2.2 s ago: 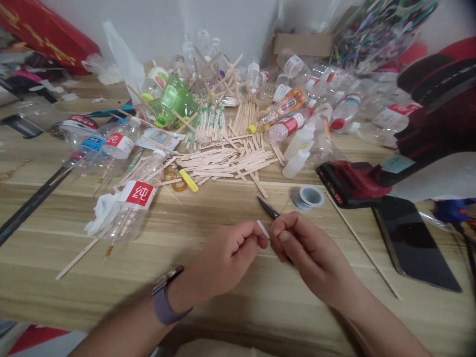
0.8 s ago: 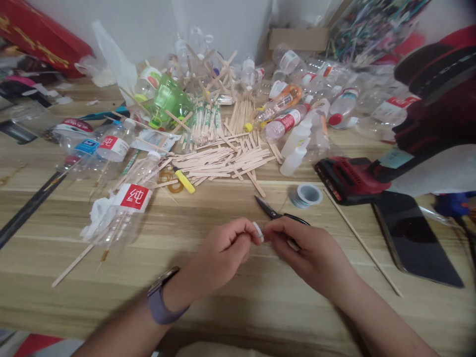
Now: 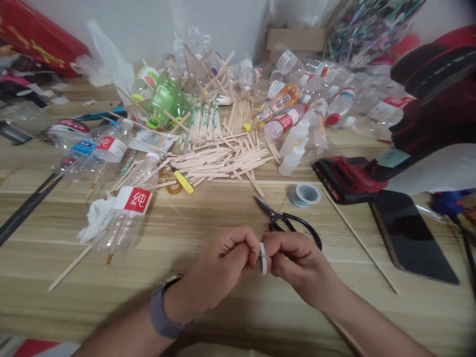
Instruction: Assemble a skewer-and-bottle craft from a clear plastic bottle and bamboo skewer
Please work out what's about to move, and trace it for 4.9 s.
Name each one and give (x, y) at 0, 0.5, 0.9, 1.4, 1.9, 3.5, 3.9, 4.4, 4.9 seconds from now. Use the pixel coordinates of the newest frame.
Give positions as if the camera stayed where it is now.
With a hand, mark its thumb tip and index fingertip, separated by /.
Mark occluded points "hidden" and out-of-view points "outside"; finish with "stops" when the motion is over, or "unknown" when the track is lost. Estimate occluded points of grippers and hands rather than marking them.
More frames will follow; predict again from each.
clear plastic bottle with red-and-white label and bamboo skewer through it: (132, 203) (132, 203) (132, 203) (132, 203) (132, 203) (119, 217) (115, 224) hidden (160, 263)
small white plastic ring: (263, 258) (265, 266) (265, 266) (264, 264) (265, 264) (221, 227) stops
left hand: (254, 250)/(250, 264) (257, 256)/(246, 269) (259, 256)/(245, 269) (259, 253)/(246, 267) (259, 253)/(246, 266) (139, 196)/(124, 189) (152, 204)/(154, 185) (178, 217)/(236, 211) (145, 202)/(205, 195)
right hand: (265, 257)/(265, 279) (265, 266)/(268, 290) (263, 266)/(264, 284) (261, 263)/(267, 283) (261, 263)/(269, 282) (264, 227)/(267, 241) (262, 231)/(254, 222) (264, 255)/(244, 262) (257, 224)/(256, 230)

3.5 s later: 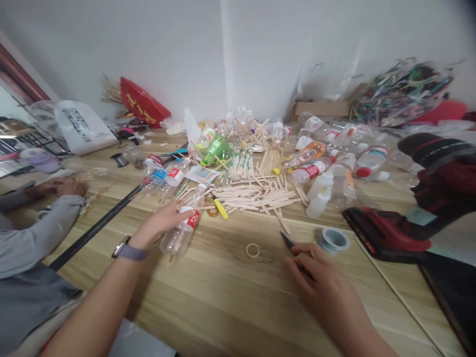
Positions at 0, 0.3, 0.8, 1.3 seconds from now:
clear plastic bottle with red-and-white label and bamboo skewer through it: (184, 222) (196, 222) (253, 257) (231, 241)
left hand: (195, 211)/(186, 205) (210, 216)/(210, 205) (240, 220)/(268, 230) (218, 212)/(246, 217)
right hand: (289, 260)/(292, 276) (287, 261)/(280, 252) (288, 272)/(270, 283) (283, 254)/(282, 262)

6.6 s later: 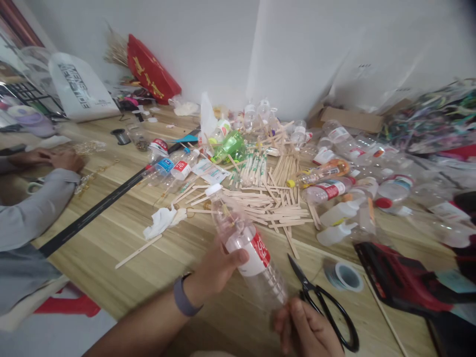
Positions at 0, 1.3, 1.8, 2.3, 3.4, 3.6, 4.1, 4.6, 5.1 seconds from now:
clear plastic bottle with red-and-white label and bamboo skewer through it: (248, 252) (240, 242) (242, 243) (252, 243) (224, 254) (204, 241) (219, 236) (247, 261) (246, 272)
small white plastic ring: hidden hidden hidden hidden (353, 297) (389, 306) (378, 292) (304, 283) (303, 281)
left hand: (245, 250)/(246, 217) (237, 238)/(236, 206) (236, 239)/(239, 210) (250, 248)/(263, 251) (223, 271)/(233, 251) (204, 249)/(214, 233) (224, 248)/(227, 232) (253, 281)/(256, 254) (247, 287)/(255, 267)

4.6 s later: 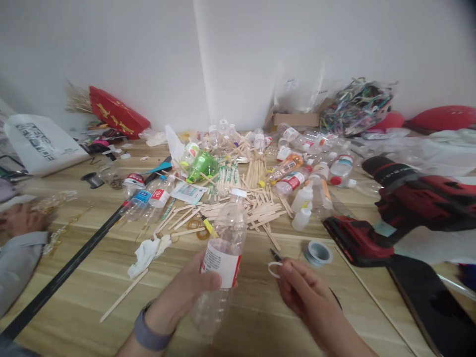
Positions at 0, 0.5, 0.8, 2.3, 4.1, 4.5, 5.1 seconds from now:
clear plastic bottle with red-and-white label and bamboo skewer through it: (221, 264) (220, 274) (192, 263) (238, 267) (192, 242) (211, 254) (221, 261)
small white plastic ring: (276, 269) (275, 267) (319, 266) hidden (348, 242) (277, 253) (268, 256)
left hand: (223, 279)/(232, 256) (217, 286)/(232, 268) (189, 267)/(206, 256) (244, 282)/(253, 262) (196, 248)/(199, 239) (215, 265)/(223, 245) (224, 272)/(232, 250)
right hand: (280, 262)/(286, 293) (281, 258)/(287, 289) (325, 253)/(336, 289) (262, 255)/(259, 259) (361, 243)/(362, 267) (284, 247)/(285, 273) (276, 250)/(278, 278)

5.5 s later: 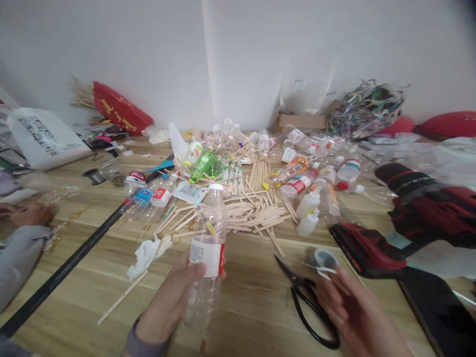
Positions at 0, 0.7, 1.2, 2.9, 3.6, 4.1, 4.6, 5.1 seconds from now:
clear plastic bottle with red-and-white label and bamboo skewer through it: (207, 258) (202, 263) (194, 241) (217, 242) (213, 240) (210, 242) (217, 250) (219, 252)
small white plastic ring: (326, 274) (304, 278) (284, 272) (193, 245) stops
left hand: (212, 268)/(218, 255) (198, 268)/(216, 249) (187, 246)/(208, 238) (219, 252)/(224, 238) (220, 254)/(224, 240) (210, 249)/(222, 236) (205, 250)/(230, 243) (204, 251)/(230, 241)
right hand: (333, 267)/(337, 295) (310, 271)/(316, 302) (273, 294)/(275, 283) unknown

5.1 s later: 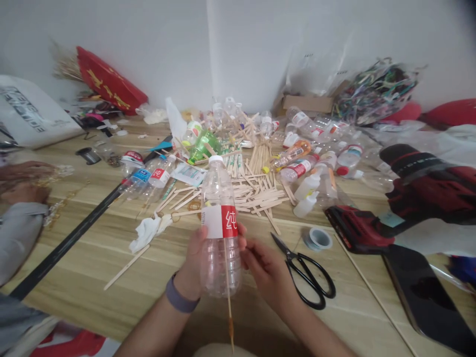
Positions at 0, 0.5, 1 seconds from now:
clear plastic bottle with red-and-white label and bamboo skewer through it: (220, 226) (211, 225) (187, 207)
left hand: (205, 224)/(231, 217) (188, 217)/(226, 208) (165, 207)/(201, 194)
right hand: (242, 248)/(236, 258) (244, 257)/(237, 263) (254, 267)/(244, 272)

